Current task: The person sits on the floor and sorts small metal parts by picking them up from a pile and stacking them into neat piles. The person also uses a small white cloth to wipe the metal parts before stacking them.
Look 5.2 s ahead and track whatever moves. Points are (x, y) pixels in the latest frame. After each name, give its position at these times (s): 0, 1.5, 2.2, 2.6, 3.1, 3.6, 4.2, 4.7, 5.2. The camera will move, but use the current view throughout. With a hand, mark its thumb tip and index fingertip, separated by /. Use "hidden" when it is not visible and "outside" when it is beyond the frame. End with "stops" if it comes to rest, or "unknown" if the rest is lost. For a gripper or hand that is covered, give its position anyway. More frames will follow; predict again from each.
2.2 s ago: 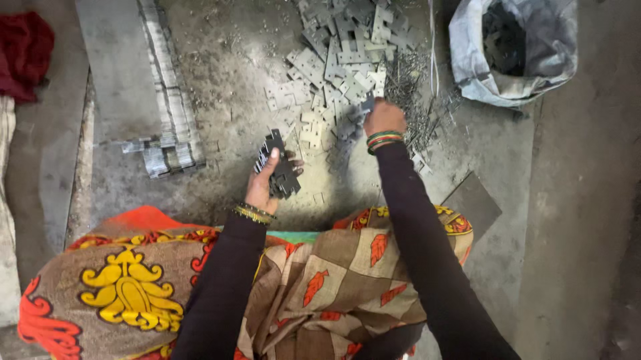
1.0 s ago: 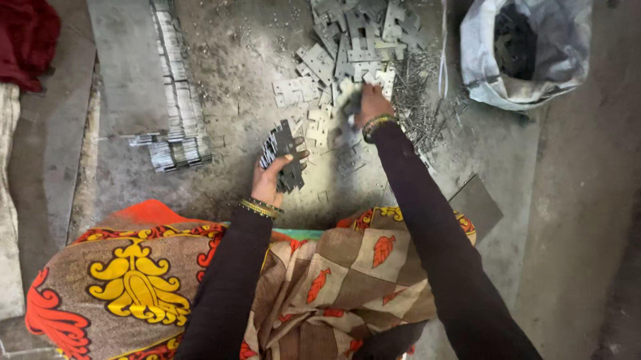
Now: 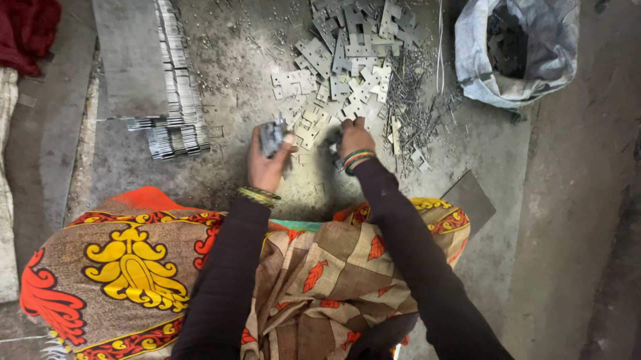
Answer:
stack of metal hinge plates: (273, 138) (270, 146) (282, 152) (286, 151) (283, 154) (281, 150) (265, 145) (261, 146) (249, 144)
left hand: (288, 142)/(260, 127) (269, 135)/(269, 127) (261, 133)/(284, 128) (268, 142)/(286, 129) (268, 140)/(287, 128) (267, 142)/(283, 131) (250, 139)/(258, 122) (217, 141)/(260, 121) (231, 134)/(238, 121)
right hand: (342, 140)/(345, 126) (326, 134)/(334, 123) (334, 132)/(336, 114) (363, 126)/(358, 101) (346, 146)/(361, 122) (331, 136)/(323, 119) (307, 116)/(306, 101) (331, 151)/(322, 125) (332, 128)/(331, 114)

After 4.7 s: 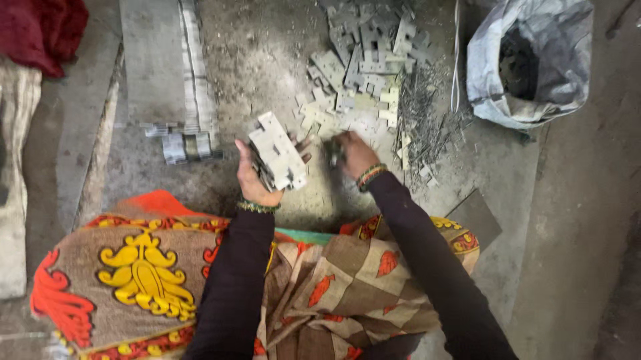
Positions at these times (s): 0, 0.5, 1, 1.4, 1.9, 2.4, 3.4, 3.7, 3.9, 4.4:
stack of metal hinge plates: (277, 152) (266, 149) (268, 147) (266, 147) (285, 153) (257, 151) (262, 174) (265, 168) stops
left hand: (235, 145)/(277, 127) (249, 139)/(256, 126) (254, 139)/(258, 126) (239, 143)/(268, 126) (261, 141)/(284, 133) (226, 151)/(251, 126) (229, 172)/(250, 145) (235, 166)/(257, 141) (239, 163)/(258, 140) (233, 161)/(252, 139)
right hand: (343, 158)/(336, 132) (345, 136)/(345, 122) (325, 131)/(324, 126) (338, 108)/(337, 91) (322, 117)/(306, 95) (324, 148)/(311, 124) (373, 171)/(381, 160) (403, 167)/(396, 156) (396, 158)/(384, 146) (390, 152)/(380, 146)

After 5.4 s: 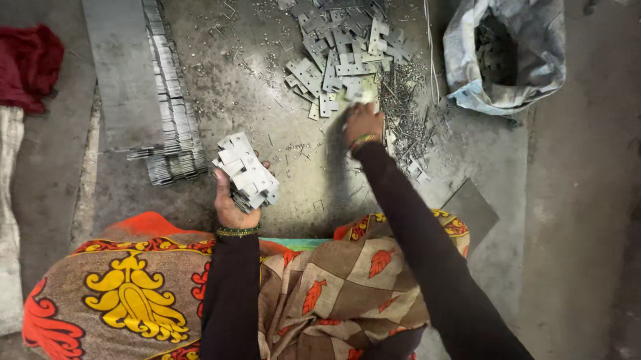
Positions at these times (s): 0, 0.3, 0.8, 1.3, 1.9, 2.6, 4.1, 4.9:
stack of metal hinge plates: (246, 171) (245, 169) (237, 171) (230, 177) (232, 182) (258, 188) (282, 185) (267, 160)
notched metal hinge plate: (361, 95) (341, 135) (338, 134) hidden hidden hidden hidden hidden
left hand: (214, 172)/(236, 150) (211, 172)/(234, 149) (205, 177)/(228, 152) (188, 185)/(214, 156) (190, 184)/(222, 160) (233, 187)/(246, 169) (277, 207)/(261, 161) (246, 146)/(245, 137)
right hand: (349, 123)/(352, 102) (343, 151)/(339, 132) (337, 154)/(352, 139) (261, 200)/(264, 194) (306, 210)/(310, 200) (264, 210)/(274, 180) (279, 208)/(298, 171) (264, 182)/(272, 130)

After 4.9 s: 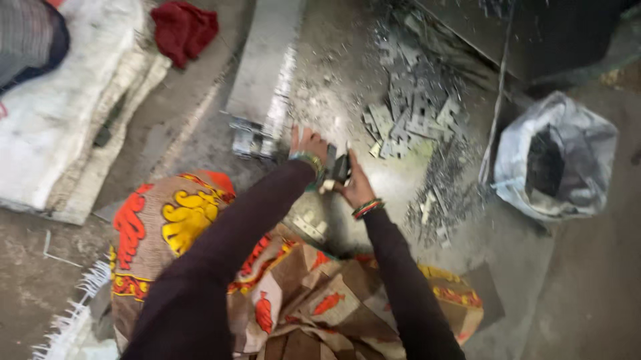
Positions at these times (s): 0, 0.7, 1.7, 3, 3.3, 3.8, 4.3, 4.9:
stack of metal hinge plates: (335, 167) (259, 58) hidden hidden hidden outside stops
stack of metal hinge plates: hidden hidden hidden (325, 171) (320, 155) (331, 162) (333, 164) (330, 159)
left hand: (322, 150)/(323, 143) (243, 76)/(233, 57) (271, 100)/(272, 99) (326, 147)/(332, 154) (325, 143)/(331, 150) (335, 150)/(344, 159) (337, 149)/(344, 158) (337, 144)/(345, 153)
right hand: (326, 184)/(350, 145) (261, 81)/(268, 27) unknown

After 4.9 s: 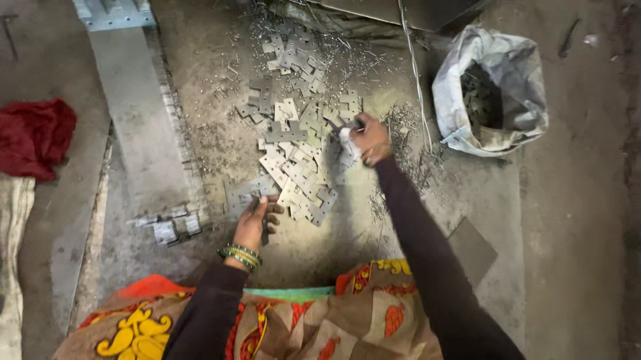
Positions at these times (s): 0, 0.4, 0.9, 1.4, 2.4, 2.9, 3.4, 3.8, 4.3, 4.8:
stack of metal hinge plates: (262, 215) (252, 219) (246, 213) (243, 214) (237, 215) (235, 213) (244, 214) (241, 206) (234, 250) (238, 236)
left hand: (263, 198)/(276, 199) (243, 197)/(258, 194) (240, 194)/(254, 192) (240, 194)/(256, 192) (229, 196)/(246, 191) (199, 197)/(236, 190) (228, 194)/(248, 195) (248, 203)/(247, 192) (238, 234)/(246, 228) (233, 217)/(248, 216)
right hand: (350, 132)/(355, 121) (327, 146)/(336, 124) (342, 115)/(350, 106) (343, 105)/(356, 95) (336, 129)/(341, 127) (282, 131)/(280, 115) (293, 184)/(292, 162) (322, 175)/(321, 160) (321, 200)/(321, 189) (321, 217)/(310, 202)

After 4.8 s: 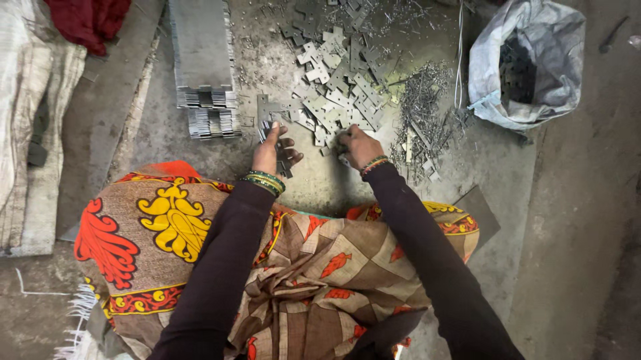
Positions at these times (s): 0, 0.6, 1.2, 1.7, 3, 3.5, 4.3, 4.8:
stack of metal hinge plates: (274, 147) (272, 147) (270, 145) (248, 140) (284, 138) (280, 139) (290, 146) (286, 145)
left hand: (274, 126)/(286, 131) (273, 124)/(284, 131) (244, 116)/(271, 126) (233, 120)/(250, 127) (265, 114)/(293, 118) (272, 117)/(293, 122) (286, 120)/(302, 133) (273, 115)/(298, 125)
right hand: (351, 151)/(343, 135) (345, 161)/(347, 141) (338, 122)/(345, 114) (270, 98)/(261, 95) (348, 119)/(358, 106) (331, 143)/(348, 122) (357, 130)/(365, 122) (333, 140)/(340, 128)

